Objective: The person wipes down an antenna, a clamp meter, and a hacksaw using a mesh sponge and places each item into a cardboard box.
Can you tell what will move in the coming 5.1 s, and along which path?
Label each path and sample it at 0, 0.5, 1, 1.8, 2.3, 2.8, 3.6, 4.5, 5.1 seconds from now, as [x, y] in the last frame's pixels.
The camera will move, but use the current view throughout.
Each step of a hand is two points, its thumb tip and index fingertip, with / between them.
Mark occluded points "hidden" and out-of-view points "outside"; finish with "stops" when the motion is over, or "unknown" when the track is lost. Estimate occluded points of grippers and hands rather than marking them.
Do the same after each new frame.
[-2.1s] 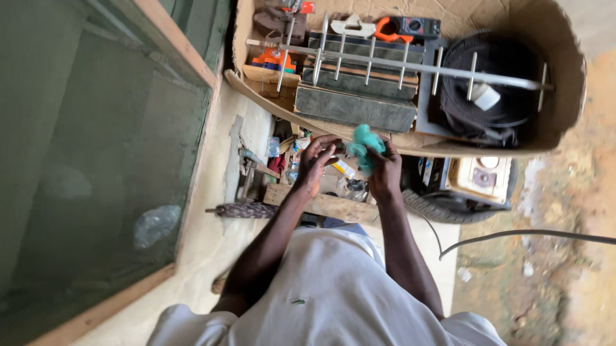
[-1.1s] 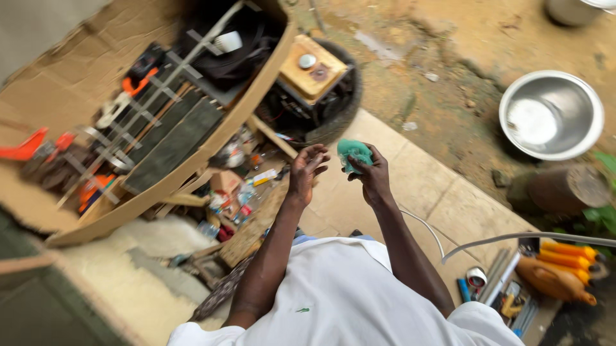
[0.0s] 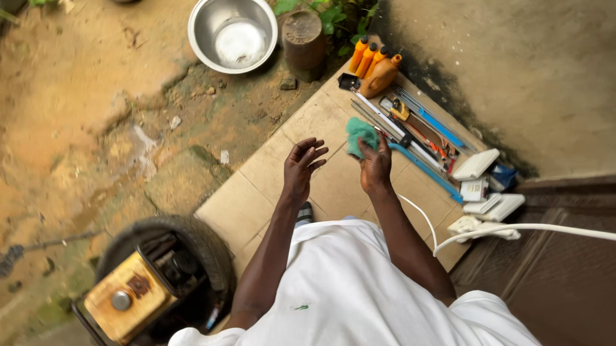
green mesh sponge: [361, 136] [421, 159] [488, 159] [506, 129] [481, 130] [431, 141] [415, 140] [465, 107] [560, 73]
orange hacksaw: [424, 140] [424, 140] [424, 140] [424, 140] [424, 140] [424, 140] [419, 135] [452, 110] [574, 41]
left hand: [313, 148]/[315, 140] [353, 131]/[358, 127] [415, 115]/[418, 113] [446, 77]/[448, 79] [443, 105]/[444, 106] [419, 129]/[419, 129] [412, 131]/[412, 129] [435, 119]/[437, 119] [509, 69]/[509, 67]
right hand: [359, 139]/[362, 128] [425, 155]/[427, 151] [492, 156]/[498, 157] [513, 126]/[516, 133] [483, 129]/[489, 131] [431, 141]/[434, 138] [416, 140]/[419, 138] [470, 103]/[472, 106] [573, 76]/[571, 68]

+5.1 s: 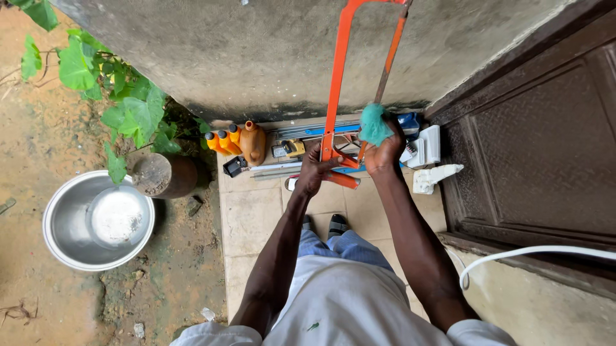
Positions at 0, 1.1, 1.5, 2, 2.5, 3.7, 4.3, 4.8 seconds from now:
green mesh sponge: [374, 124] [395, 39] [282, 141] [277, 137] [270, 137] [299, 166] [278, 121] [292, 121]
orange hacksaw: [358, 86] [337, 142] [325, 116] [304, 102] [294, 100] [269, 119] [264, 121] [263, 113]
left hand: [338, 155]/[335, 148] [311, 186]/[306, 185] [304, 174]/[299, 173] [253, 144]/[291, 141] [247, 136]/[281, 119] [282, 140]/[283, 127] [281, 139]/[293, 123] [288, 128]/[292, 108]
right hand: [385, 119]/[378, 114] [396, 40]/[396, 26] [299, 136]/[285, 138] [290, 163]/[281, 152] [296, 144]/[281, 135] [298, 174]/[297, 161] [290, 133]/[283, 124] [297, 142]/[288, 133]

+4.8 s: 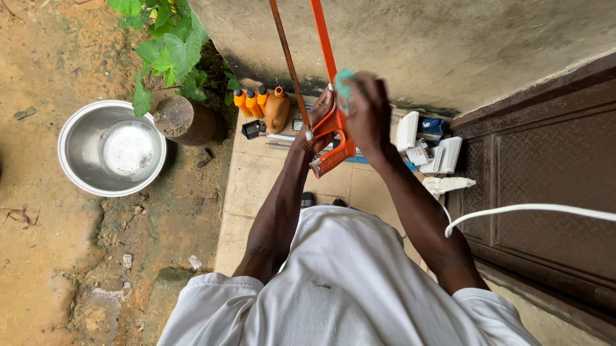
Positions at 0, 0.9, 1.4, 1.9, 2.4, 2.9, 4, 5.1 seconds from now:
green mesh sponge: [344, 86] [345, 128] [383, 76] [376, 62] [344, 74] [328, 101] [313, 134] [332, 186]
orange hacksaw: [311, 75] [311, 77] [337, 113] [337, 118] [338, 104] [330, 98] [317, 87] [289, 240]
left hand: [332, 95]/[339, 78] [318, 94]/[332, 79] [315, 149]/[336, 150] [316, 146]/[329, 154] [321, 138]/[332, 148] [311, 131]/[317, 125] [308, 135]/[294, 118] [298, 254]/[285, 252]
right hand: [341, 108]/[337, 96] [342, 145]/[337, 136] [385, 85]/[377, 73] [382, 78]/[373, 63] [348, 83]/[346, 63] [336, 106]/[334, 94] [326, 137]/[315, 128] [331, 173]/[323, 178]

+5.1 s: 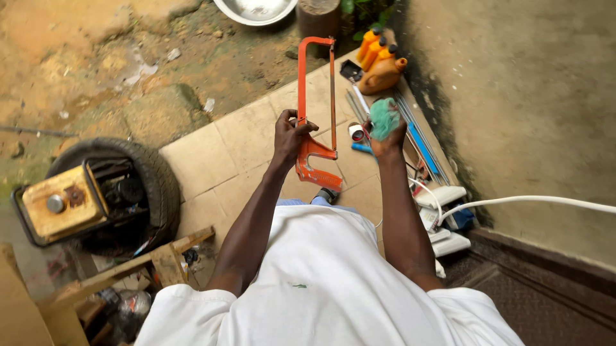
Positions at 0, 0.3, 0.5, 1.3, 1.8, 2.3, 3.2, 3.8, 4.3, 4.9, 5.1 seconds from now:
green mesh sponge: [383, 118] [307, 154] [263, 165] [168, 212] [125, 243] [70, 282] outside outside outside outside outside
orange hacksaw: [317, 111] [222, 124] [162, 157] [11, 273] outside outside outside outside outside outside outside
left hand: [311, 125]/[304, 116] [229, 142]/[232, 136] [192, 168]/[192, 162] [75, 254]/[69, 257] [68, 310]/[52, 317] outside outside outside outside outside outside
right hand: [395, 107]/[385, 105] [306, 139]/[304, 134] [265, 156]/[257, 148] [148, 212]/[147, 211] [101, 247]/[99, 247] [45, 288]/[41, 289] outside outside outside outside outside

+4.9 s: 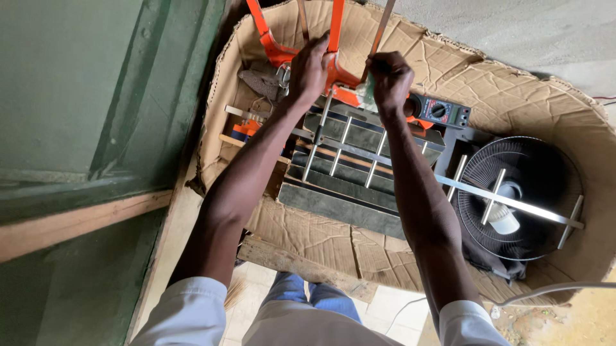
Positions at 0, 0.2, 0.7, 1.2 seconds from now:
green mesh sponge: [370, 93] [358, 94] [352, 100] [360, 141]
orange hacksaw: [356, 34] [334, 28] [327, 37] [332, 48]
left hand: [326, 54]/[329, 29] [315, 55]/[326, 23] [324, 81]/[326, 53] [316, 133]/[312, 119]
right hand: [371, 62]/[373, 59] [357, 63]/[358, 62] [352, 66]/[358, 58] [378, 116]/[378, 117]

